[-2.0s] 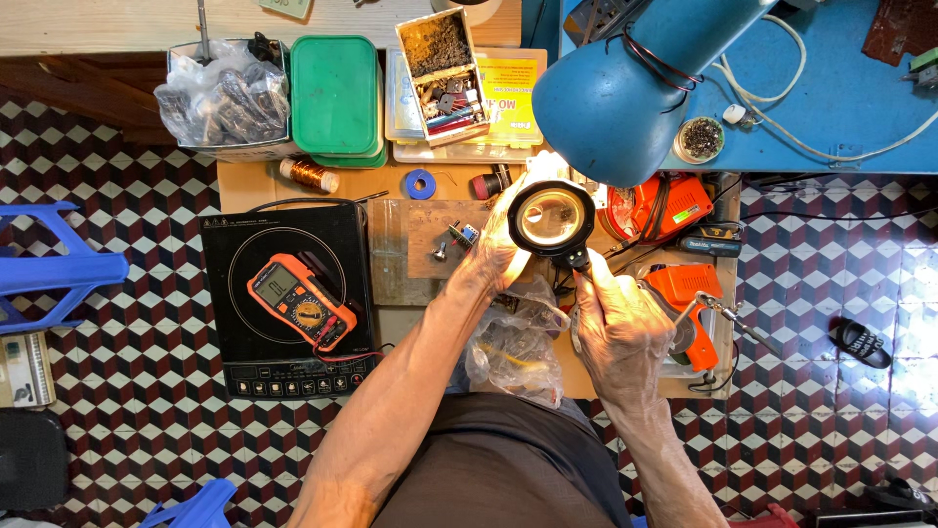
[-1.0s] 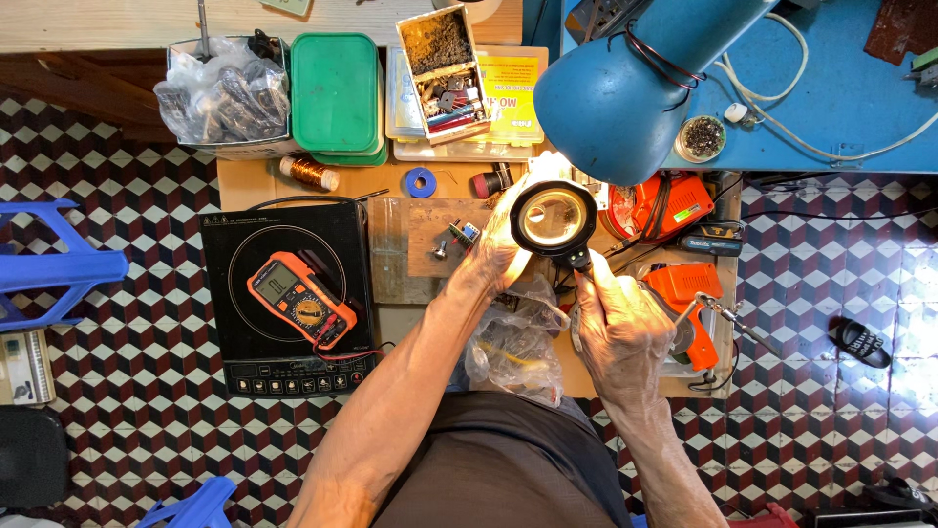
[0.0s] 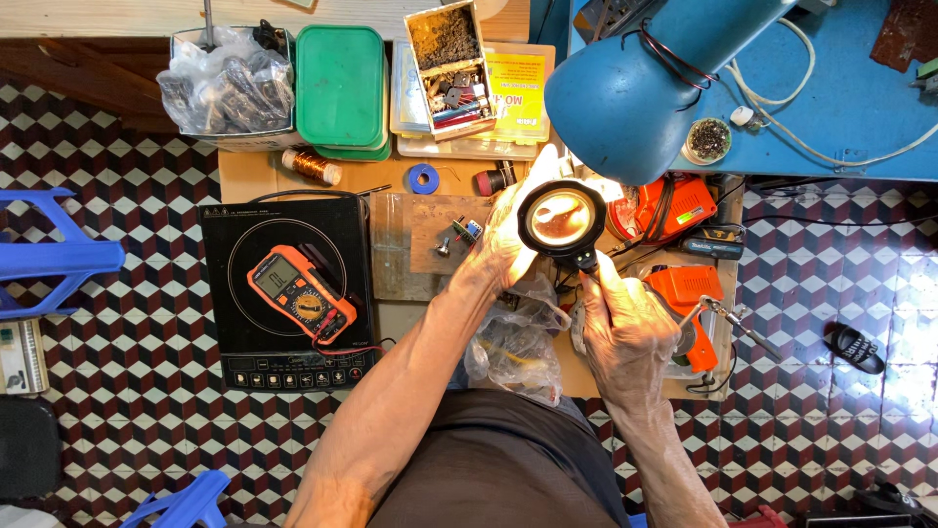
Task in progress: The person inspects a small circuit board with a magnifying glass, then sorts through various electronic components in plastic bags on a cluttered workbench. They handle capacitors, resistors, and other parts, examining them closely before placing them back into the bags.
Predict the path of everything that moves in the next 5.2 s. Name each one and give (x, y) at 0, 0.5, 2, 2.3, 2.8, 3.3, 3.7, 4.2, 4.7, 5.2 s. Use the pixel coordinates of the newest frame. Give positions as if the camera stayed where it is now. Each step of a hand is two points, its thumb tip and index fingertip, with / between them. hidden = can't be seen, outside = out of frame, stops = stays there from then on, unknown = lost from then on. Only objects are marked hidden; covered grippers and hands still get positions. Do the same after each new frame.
magnifying glass on helping-hands stand: (561, 219) (600, 235) (634, 266) (630, 271) (450, 241) (400, 121) (383, 89) (431, 100) (473, 146) (393, 86)
small green circuit board: (580, 175) (560, 186) (544, 174) (547, 175) (186, 264) (252, 321) (270, 311) (277, 302) (290, 293) (309, 289)
left hand: (543, 157)/(587, 165) (526, 179)/(534, 159) (511, 180)/(562, 175) (519, 177)/(568, 174) (179, 279)/(181, 253) (240, 337)/(249, 298) (253, 332)/(262, 289) (259, 319)/(270, 281) (269, 310)/(279, 274) (288, 307)/(297, 263)
right hand: (585, 282)/(597, 253) (610, 302)/(620, 275) (627, 326)/(637, 300) (625, 332)/(633, 308) (409, 348)/(416, 324) (371, 181)/(390, 185) (363, 151)/(372, 148) (378, 148)/(394, 151) (425, 172)/(448, 184) (417, 189)/(431, 181)

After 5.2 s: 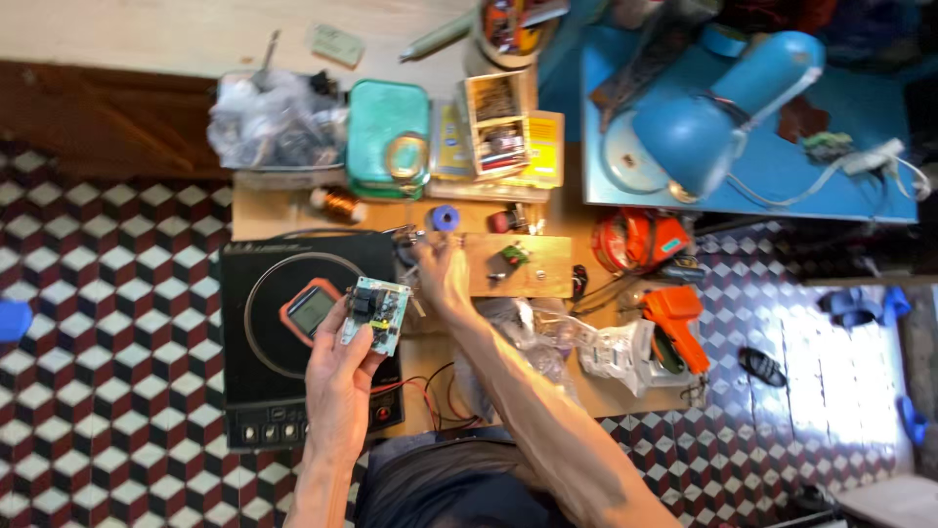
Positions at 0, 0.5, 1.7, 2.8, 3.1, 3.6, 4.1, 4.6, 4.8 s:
magnifying glass on helping-hands stand: (406, 157) (384, 120) stops
small green circuit board: (375, 314) (663, 312) (785, 113) hidden hidden hidden hidden hidden hidden
small white-capped tube: (684, 171) (684, 171) (733, 160) hidden hidden (624, 390) (666, 359) (698, 358) (699, 357)
clear plastic bag of parts with yellow wires: (506, 374) (506, 374) (506, 374) (539, 375) (546, 376) (570, 378) (598, 382) stops
white printed plastic pouch: (617, 353) (617, 353) (617, 353) (617, 353) (617, 353) (617, 353) (656, 332) (673, 311) (671, 298)
left hand: (363, 328)/(357, 294) (554, 314)/(548, 284) (675, 127)/(647, 116) (539, 391)/(537, 369) (529, 408)/(522, 404) (537, 406)/(524, 366) (639, 355)/(629, 347) (656, 318)/(644, 311) (652, 322)/(623, 308)
right hand: (426, 240)/(433, 235) (599, 296)/(573, 284) (725, 165)/(733, 153) (581, 382)/(575, 374) (595, 377)/(606, 342) (625, 382)/(605, 376) (641, 346)/(642, 345) (665, 341)/(667, 338) (666, 338)/(666, 334)

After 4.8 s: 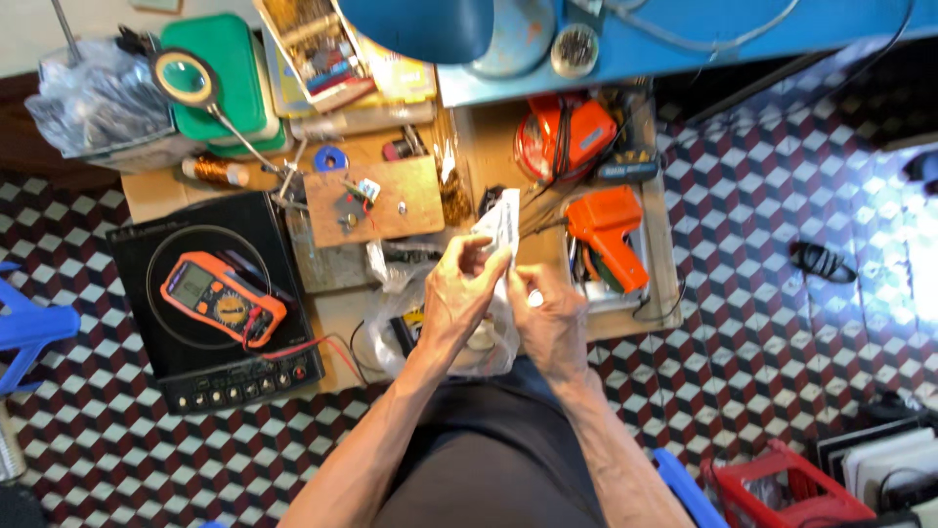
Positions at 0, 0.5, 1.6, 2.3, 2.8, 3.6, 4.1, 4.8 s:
small white-capped tube: (535, 298) (541, 287) (553, 277) (547, 245) (565, 237) hidden hidden (521, 278)
white printed plastic pouch: (500, 229) (493, 237) (483, 249) (491, 232) (509, 223) (482, 250) (425, 236) (427, 226)
black rectangular capacitor with wire leads: hidden hidden hidden (479, 216) (485, 212) hidden hidden (452, 253)
left hand: (503, 257)/(486, 243) (491, 247)/(481, 245) (458, 256)/(446, 262) (458, 208)/(444, 208) (426, 219)/(469, 213) (410, 234)/(441, 209) (329, 261)/(384, 229) (338, 252)/(389, 207)
right hand: (511, 276)/(516, 271) (508, 267)/(509, 263) (526, 255)/(537, 243) (510, 223)/(508, 230) (515, 214)/(506, 232) (488, 276)/(497, 265) (438, 265)/(445, 251) (464, 271)/(469, 233)

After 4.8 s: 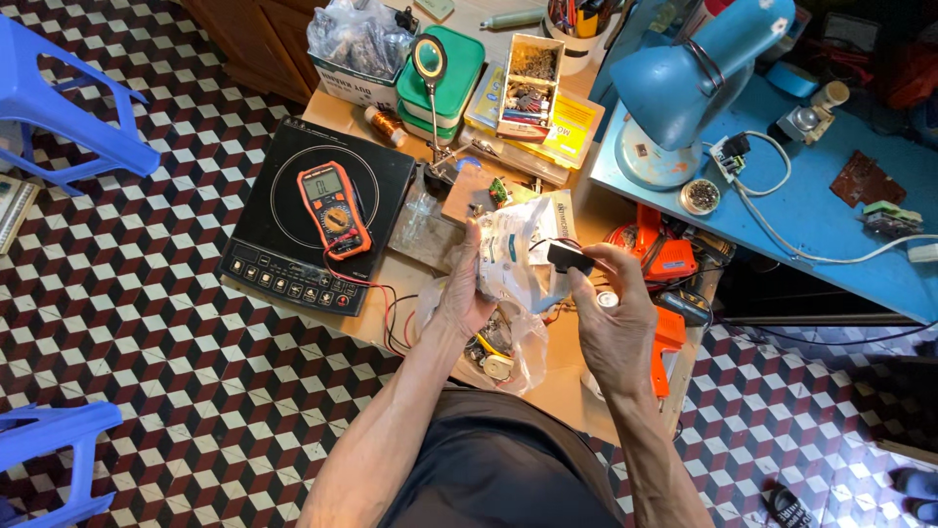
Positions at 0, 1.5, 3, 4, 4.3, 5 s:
white printed plastic pouch: (523, 252) (397, 259) (394, 241) (397, 240) (394, 240) (388, 243)
black rectangular capacitor with wire leads: (569, 258) (533, 193) (588, 218) (593, 232) (597, 229) (600, 214)
left hand: (468, 225)/(512, 221) (362, 240)/(404, 236) (382, 212)/(423, 218) (382, 209)/(431, 223) (376, 209)/(427, 227) (367, 210)/(419, 225)
right hand: (569, 275)/(589, 251) (560, 204)/(540, 204) (596, 228)/(595, 225) (602, 230)/(581, 229) (591, 234)/(583, 230) (588, 214)/(581, 209)

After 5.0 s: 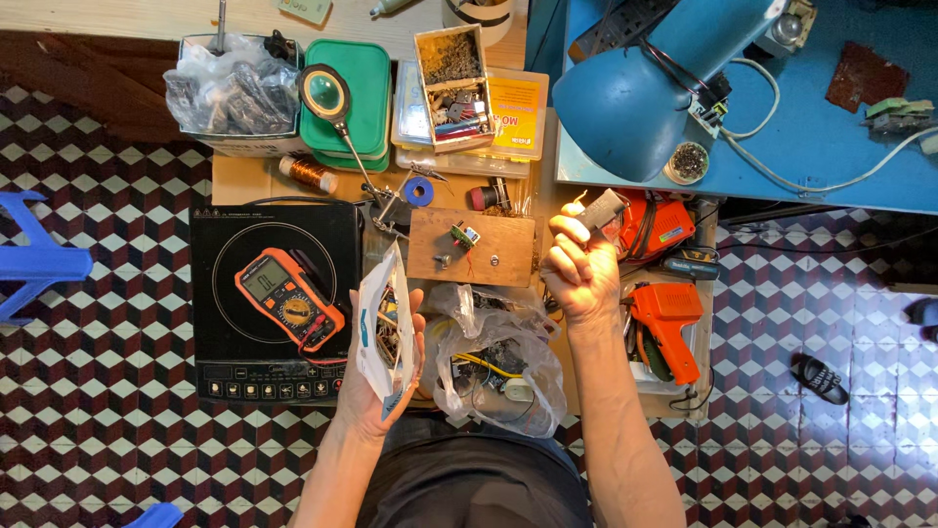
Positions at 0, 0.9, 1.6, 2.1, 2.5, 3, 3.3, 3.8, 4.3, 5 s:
white printed plastic pouch: (385, 329) (466, 302) (470, 306) stops
left hand: (348, 300)/(410, 294) (428, 279)/(465, 284) (429, 282)/(471, 288) (430, 283)/(473, 288) (431, 282)/(475, 287) (434, 281)/(476, 280) (433, 282)/(475, 280) (430, 284)/(471, 284) stops

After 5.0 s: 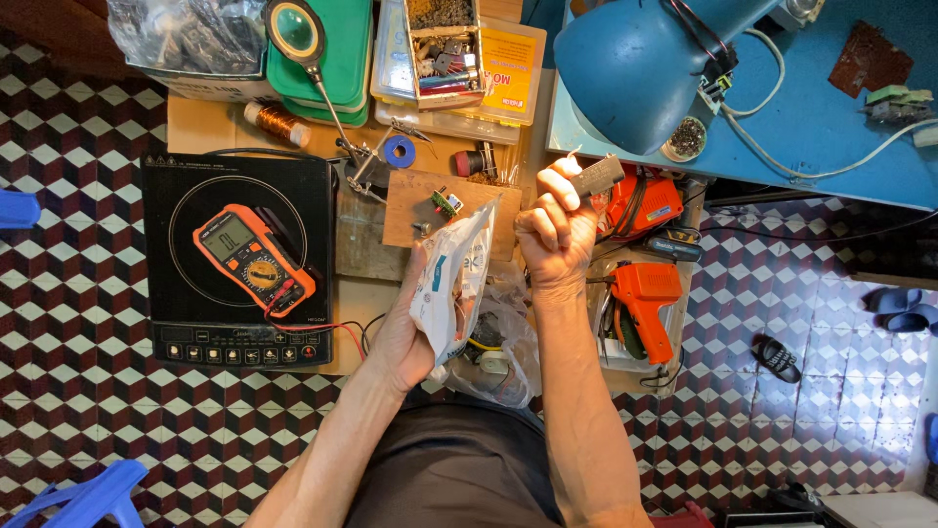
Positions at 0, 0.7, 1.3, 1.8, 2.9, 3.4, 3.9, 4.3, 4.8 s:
small white-capped tube: hidden hidden hidden hidden hidden hidden hidden (655, 301) (677, 306)
white printed plastic pouch: (454, 285) (453, 284) (455, 284) (454, 288) (311, 328) (285, 285) (463, 259) (575, 263) (607, 273)
black rectangular capacitor with wire leads: (596, 177) (595, 179) (597, 181) (597, 183) (284, 7) outside outside outside hidden
left hand: (412, 253)/(456, 260) (413, 253)/(459, 259) (414, 255)/(460, 258) (410, 257)/(457, 261) (250, 309)/(303, 289) (234, 272)/(277, 251) (402, 215)/(464, 214) (519, 226)/(572, 240) (548, 242)/(564, 224)
right hand: (582, 172)/(577, 175) (582, 175)/(576, 176) (581, 178)/(578, 176) (580, 180)/(577, 178) outside/(301, 1) (273, 4)/(291, 17) (495, 260)/(510, 254) (622, 272)/(630, 276) (648, 276)/(655, 284)

